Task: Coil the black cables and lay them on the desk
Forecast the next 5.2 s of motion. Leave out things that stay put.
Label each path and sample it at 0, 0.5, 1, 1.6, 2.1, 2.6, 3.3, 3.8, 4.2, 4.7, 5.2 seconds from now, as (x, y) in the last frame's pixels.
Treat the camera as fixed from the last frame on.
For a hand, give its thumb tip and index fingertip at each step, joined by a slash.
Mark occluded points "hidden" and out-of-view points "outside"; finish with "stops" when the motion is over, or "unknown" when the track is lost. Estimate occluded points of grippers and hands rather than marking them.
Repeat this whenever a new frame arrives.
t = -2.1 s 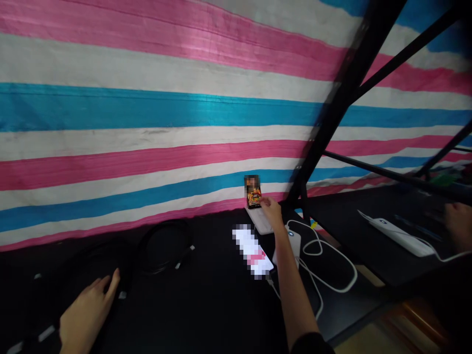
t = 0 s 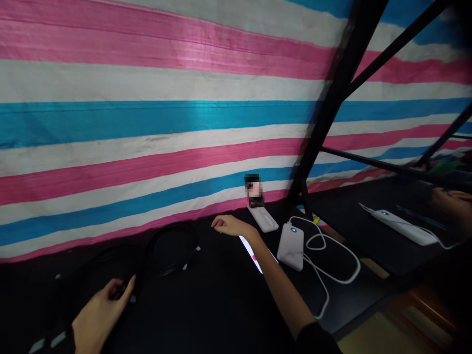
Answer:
large bundle of black cables: (94, 287) (94, 287) (94, 287) (94, 287) (94, 287) (94, 287) (94, 287) (59, 290) (49, 326) (76, 315) (70, 316)
left hand: (134, 278)/(126, 288) (132, 277)/(123, 285) (129, 276)/(123, 284) (130, 277)/(124, 283) (130, 276)/(123, 282) (129, 277)/(124, 282) (131, 275)/(123, 279) (75, 286)/(81, 277) (90, 317)/(94, 305) (50, 303)/(55, 289) (48, 292)/(53, 285)
right hand: (217, 228)/(212, 228) (221, 224)/(216, 222) (241, 201)/(243, 192) (244, 205)/(249, 199) (243, 204)/(248, 199) (236, 206)/(237, 201) (240, 193)/(242, 191) (177, 240)/(174, 240) (83, 310)/(100, 281) (117, 300)/(115, 275) (131, 286)/(130, 272)

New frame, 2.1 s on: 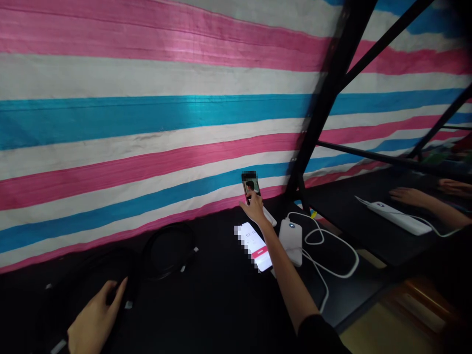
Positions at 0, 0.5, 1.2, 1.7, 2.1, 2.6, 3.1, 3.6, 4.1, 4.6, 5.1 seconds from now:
large bundle of black cables: (90, 291) (90, 291) (90, 291) (52, 300) (44, 337) (73, 323) (67, 324) (38, 335) outside (58, 353) outside
left hand: (125, 282)/(119, 288) (124, 283)/(120, 288) (127, 281)/(119, 285) (65, 297)/(72, 287) (82, 330)/(86, 316) (39, 317)/(45, 301) (34, 307)/(41, 298) outside outside/(94, 352) outside/(55, 338) outside
right hand: (241, 202)/(245, 197) (234, 204)/(234, 199) (238, 191)/(239, 189) (173, 243)/(170, 243) (73, 323)/(92, 290) (112, 309)/(108, 283) (126, 293)/(125, 278) (118, 312)/(118, 301) (123, 300)/(119, 287) (98, 347)/(99, 313) (94, 348)/(91, 333)

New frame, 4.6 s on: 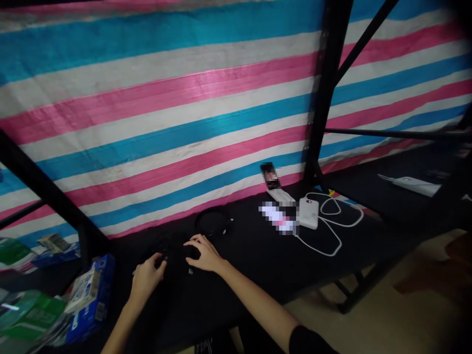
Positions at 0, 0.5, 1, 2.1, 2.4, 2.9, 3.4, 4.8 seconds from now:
large bundle of black cables: (170, 261) (145, 251) (171, 259) (155, 275) (155, 260) (175, 271) (174, 268) (207, 220)
left hand: (168, 259)/(165, 256) (114, 232)/(117, 229) (157, 255)/(159, 251) (116, 312)/(123, 294) (135, 302)/(137, 289) (138, 283)/(138, 270) (152, 275)/(140, 270) (119, 292)/(115, 292)
right hand: (186, 261)/(184, 246) (186, 260)/(182, 253) (195, 243)/(187, 239) (160, 240)/(152, 248) (160, 227)/(156, 231) (193, 233)/(186, 232) (154, 308)/(166, 275) (212, 224)/(212, 229)

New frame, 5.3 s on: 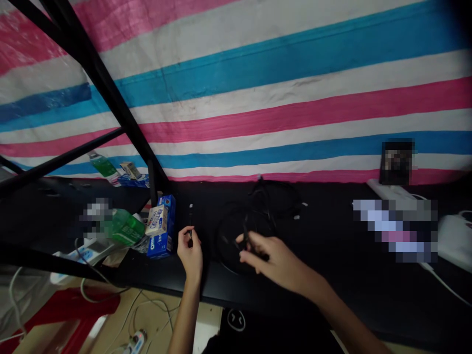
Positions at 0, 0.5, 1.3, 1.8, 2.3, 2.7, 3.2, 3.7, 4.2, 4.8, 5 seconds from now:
large bundle of black cables: (242, 236) (239, 242) (242, 248) (237, 248) (276, 261) (287, 265) (276, 262) (275, 250) (272, 249) (263, 248) (264, 252)
right hand: (244, 251)/(238, 242) (262, 226)/(259, 219) (281, 231)/(277, 236) (388, 236)/(366, 235) (371, 254)/(357, 246) (346, 301)/(334, 274) (336, 324)/(320, 297) (311, 297)/(303, 269) (287, 286)/(280, 273) (291, 283)/(277, 276) (310, 283)/(297, 283)

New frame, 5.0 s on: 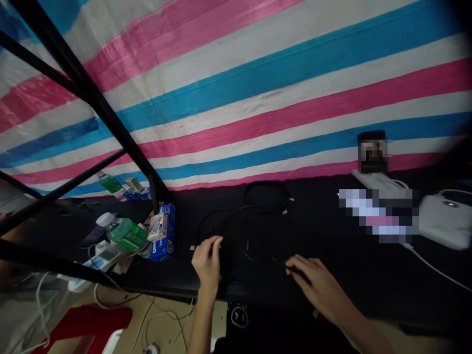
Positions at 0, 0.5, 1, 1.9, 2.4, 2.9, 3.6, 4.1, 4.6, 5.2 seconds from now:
large bundle of black cables: (252, 246) (247, 246) (252, 262) (245, 210) (254, 218) (258, 222) (269, 237) (263, 233) (256, 233) (262, 224)
left hand: (218, 241)/(221, 239) (235, 260)/(232, 263) (239, 280)/(235, 268) (203, 204)/(204, 203) (244, 206)/(240, 194) (234, 201)/(228, 196) (229, 197)/(222, 214) (164, 190)/(166, 197) (82, 192)/(101, 198) (222, 221)/(213, 206)
right hand: (294, 270)/(285, 272) (326, 266)/(313, 256) (280, 272)/(274, 278) (277, 192)/(271, 181) (261, 210)/(253, 193) (271, 204)/(265, 188) (271, 198)/(266, 199) (275, 200)/(273, 198) (303, 190)/(303, 190) (289, 193)/(281, 185)

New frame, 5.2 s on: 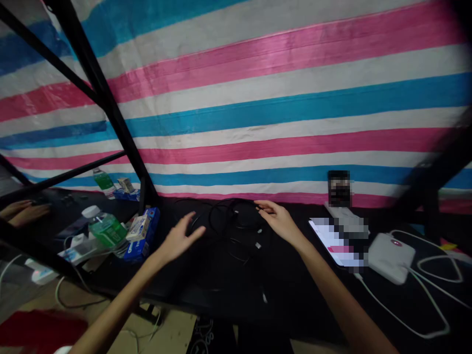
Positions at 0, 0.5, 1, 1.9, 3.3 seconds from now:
large bundle of black cables: (232, 236) (214, 250) (237, 231) (221, 235) (231, 255)
left hand: (197, 227)/(193, 214) (218, 187)/(218, 178) (216, 242)/(223, 231) (201, 245)/(208, 237) (209, 211)/(209, 197)
right hand: (259, 211)/(254, 203) (220, 196)/(216, 188) (263, 213)/(260, 194) (245, 260)/(244, 265) (243, 231)/(246, 234)

